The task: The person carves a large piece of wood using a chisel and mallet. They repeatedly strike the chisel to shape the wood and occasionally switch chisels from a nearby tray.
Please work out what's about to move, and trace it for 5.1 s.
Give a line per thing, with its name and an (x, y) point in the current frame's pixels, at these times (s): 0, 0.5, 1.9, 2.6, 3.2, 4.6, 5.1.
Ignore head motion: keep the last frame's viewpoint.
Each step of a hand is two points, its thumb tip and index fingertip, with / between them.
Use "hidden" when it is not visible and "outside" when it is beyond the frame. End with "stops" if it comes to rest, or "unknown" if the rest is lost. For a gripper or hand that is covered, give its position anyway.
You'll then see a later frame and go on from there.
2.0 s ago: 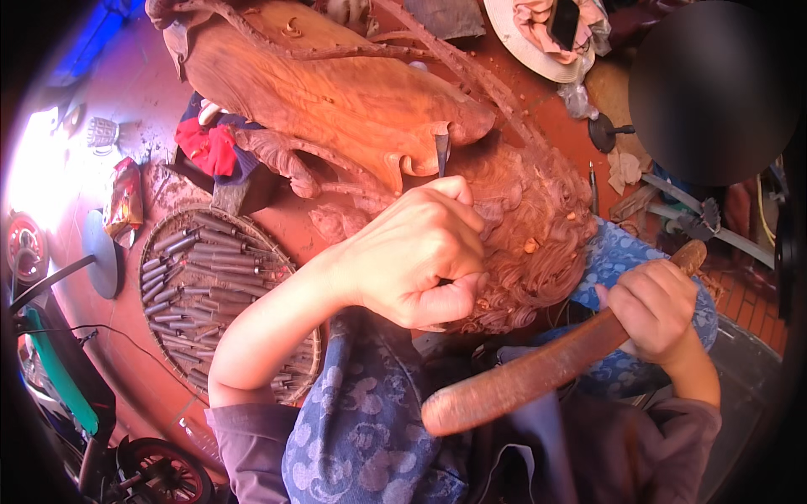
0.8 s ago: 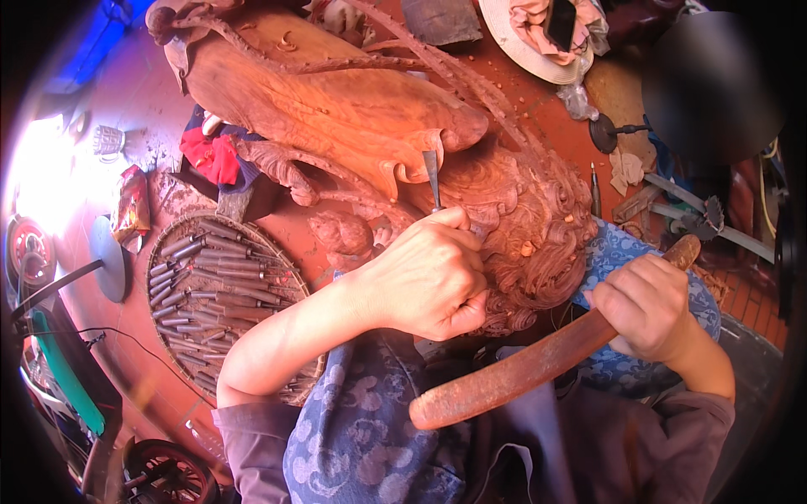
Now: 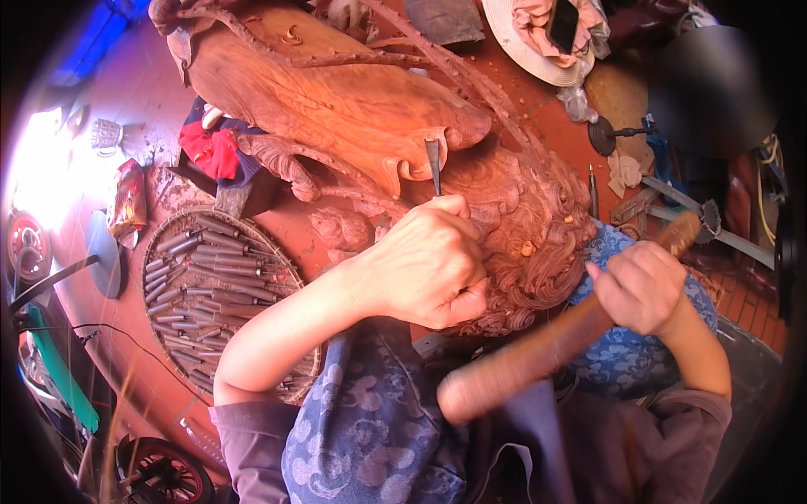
long wooden mallet: (574, 330) (582, 339) (616, 249) (614, 244) (614, 277) (606, 297) (596, 272)
wood-handled chisel: hidden hidden hidden (243, 353) (232, 266) (459, 244) (455, 235)
left hand: (469, 291)/(442, 283) (469, 302)/(442, 295) (210, 339)/(208, 350) (250, 346)/(245, 352) (239, 264)/(241, 237) (500, 295)/(472, 288) (493, 285)/(466, 281)
right hand: (600, 268)/(603, 278) (608, 272)/(619, 267) (649, 239)/(648, 217) (639, 233)/(644, 215) (636, 260)/(636, 243) (621, 237)/(628, 241) (607, 227)/(615, 234)

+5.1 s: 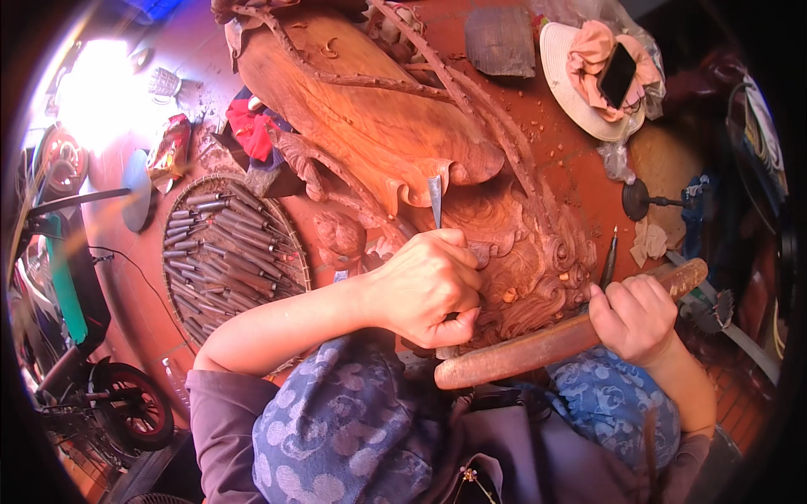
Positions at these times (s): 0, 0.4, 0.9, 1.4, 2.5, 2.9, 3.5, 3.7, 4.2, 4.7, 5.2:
long wooden mallet: (574, 336) (577, 364) (580, 362) (573, 358) (578, 362) (568, 350) (570, 374) (568, 372) (572, 364) (564, 369) (602, 354)
wood-handled chisel: (443, 265) (444, 263) (440, 255) (437, 258) (433, 263) (430, 255) (430, 260) (429, 261) (424, 261) (433, 258) (367, 264)
left hand: (466, 321)/(440, 309) (468, 318)/(443, 307) (465, 315)/(441, 302) (461, 321)/(439, 307) (454, 319)/(431, 305) (452, 314)/(425, 297) (451, 321)/(430, 305) (451, 318)/(427, 299) (456, 327)/(436, 310) (460, 306)/(432, 288) (467, 361)/(411, 306)
right hand: (599, 295)/(603, 304) (588, 300)/(592, 310) (590, 303)/(593, 305) (589, 303)/(591, 307) (589, 297)/(594, 306) (595, 298)/(600, 304) (591, 309)/(598, 313) (596, 312)/(601, 313) (595, 317)/(606, 300) (595, 308)/(615, 310) (596, 296)/(615, 291)

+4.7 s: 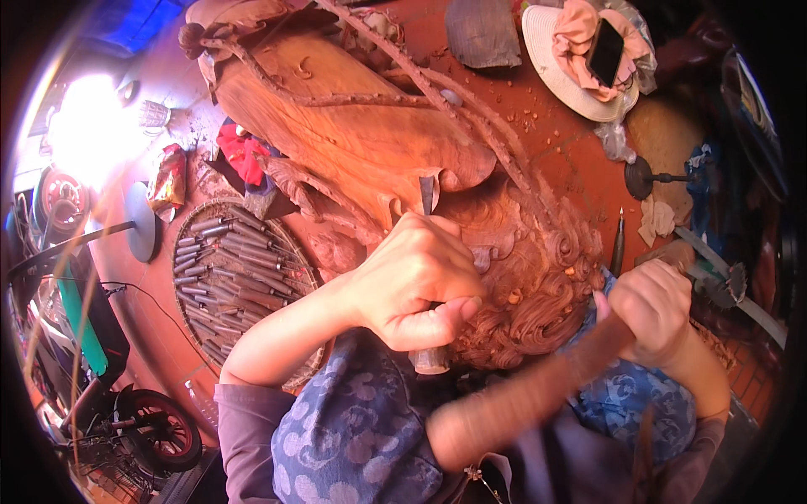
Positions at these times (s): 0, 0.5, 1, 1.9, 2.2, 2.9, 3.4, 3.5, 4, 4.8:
long wooden mallet: (574, 367) (613, 347) (670, 288) hidden hidden (654, 263) (685, 258) (687, 270) (681, 258) (642, 237)
wood-handled chisel: (429, 271) (366, 281) (227, 287) hidden hidden hidden hidden hidden hidden hidden
wood-handled chisel: hidden hidden hidden hidden (266, 345) (544, 291) (522, 257) (515, 257) (173, 262) hidden
left hand: (460, 317)/(431, 300) (473, 368)/(414, 318) (229, 277)/(228, 274) (269, 350)/(262, 356) (258, 340)/(253, 339) (612, 377)/(582, 344) (612, 327)/(560, 300) (602, 332)/(551, 302) (183, 252)/(178, 255) (268, 285)/(254, 300)
right hand: (601, 301)/(622, 303) (603, 287)/(622, 282) (623, 308)/(647, 268) (638, 235)/(649, 224) (637, 248)/(647, 236) (606, 277)/(610, 263) (628, 260)/(645, 247) (623, 273)/(639, 256) (623, 285)/(631, 270) (608, 296)/(616, 277)

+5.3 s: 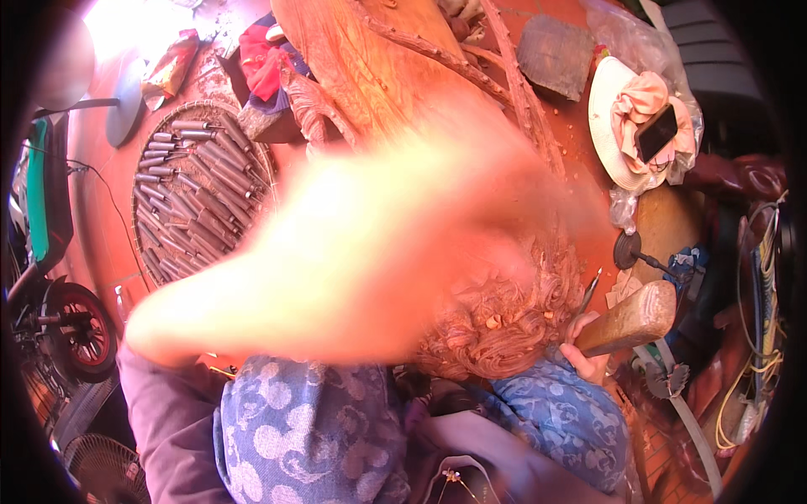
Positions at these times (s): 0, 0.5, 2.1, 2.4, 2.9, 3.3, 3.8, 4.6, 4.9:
long wooden mallet: (620, 324) (634, 331) (596, 354) (611, 351) (609, 346) (645, 354) (637, 354) (635, 347) (623, 306)
wood-handled chisel with shiny blade: (295, 238) (525, 287) (520, 262) (520, 256) (516, 239) (540, 278) (540, 261) (537, 243) (529, 234)
left hand: (502, 237)/(512, 178) (576, 379)/(546, 335) (577, 308)/(538, 293) (577, 294)/(537, 279) (578, 274)/(542, 260) (601, 324)/(561, 310) (603, 286)/(566, 286) (596, 270)/(561, 265) (590, 256)/(550, 253)
right hand: (556, 351)/(575, 333) (565, 347)/(581, 330) (596, 298)/(609, 309) (594, 284)/(604, 292) (584, 286)/(600, 296) (589, 313)/(611, 299) (583, 297)/(603, 301) (590, 287)/(607, 277) (587, 274)/(604, 272)

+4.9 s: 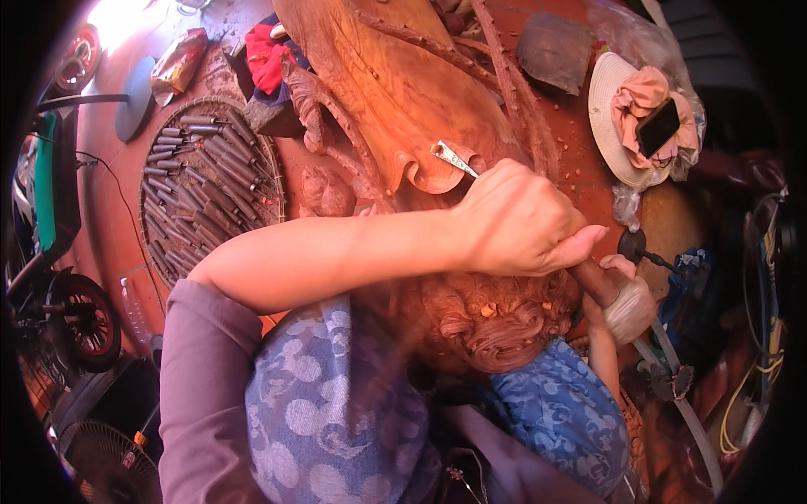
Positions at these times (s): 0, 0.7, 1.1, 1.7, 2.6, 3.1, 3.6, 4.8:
long wooden mallet: (627, 302) (608, 296) (647, 368) (647, 345) (633, 313) (623, 318) (638, 342) (609, 335)
wood-handled chisel with shiny blade: (526, 220) (512, 206) (541, 249) (542, 231) (527, 217) (519, 203) (523, 266) (506, 235)
left hand: (588, 242)/(547, 240) (584, 223)/(537, 219) (613, 287)/(573, 279) (618, 248)/(560, 253) (597, 234)/(549, 236) (587, 218)/(542, 219) (581, 313)/(532, 296) (558, 265)/(515, 256)
right hand: (589, 269)/(606, 266) (578, 269)/(596, 266) (591, 293)/(608, 295) (591, 303)/(611, 275) (581, 274)/(603, 266) (587, 267)/(600, 266) (594, 289)/(613, 286) (588, 271)/(605, 285)

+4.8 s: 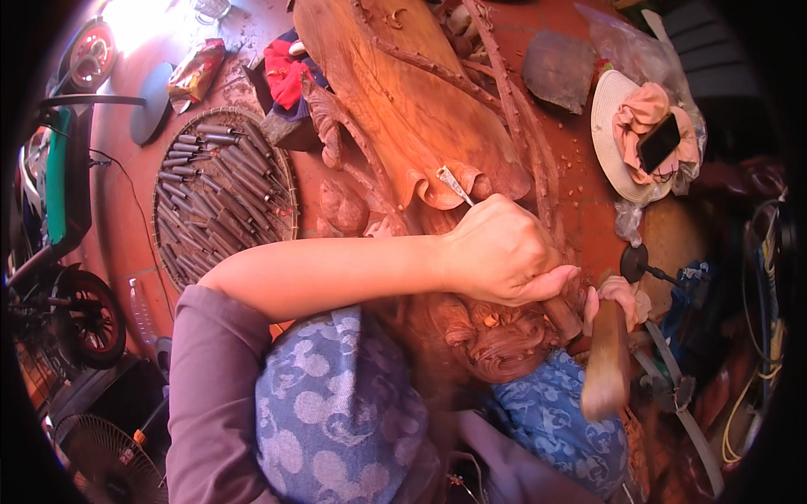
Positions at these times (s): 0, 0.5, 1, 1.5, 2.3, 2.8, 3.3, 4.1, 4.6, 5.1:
long wooden mallet: (609, 346) (606, 352) (589, 355) (590, 349) (609, 349) (603, 308) (628, 249) (604, 272) stops
wood-handled chisel with shiny blade: (511, 248) (506, 277) (504, 263) (504, 252) (526, 244) (519, 230) (467, 284) (446, 276) (426, 267) (405, 265)
left hand: (559, 277)/(519, 269) (547, 323)/(513, 308) (547, 302)/(512, 288) (552, 287)/(516, 274) (576, 270)/(535, 266) (574, 256)/(535, 255) (529, 356)/(497, 302) (500, 366)/(485, 316) (491, 354)/(482, 305) (440, 322)/(421, 278)
right hand: (589, 285)/(605, 298) (587, 293)/(608, 302) (581, 296)/(603, 303) (581, 287)/(600, 293) (583, 289)/(601, 294) (580, 278)/(594, 281) (593, 262)/(612, 257) (636, 175)/(660, 161) (642, 182)/(661, 166) (619, 216)/(626, 214)

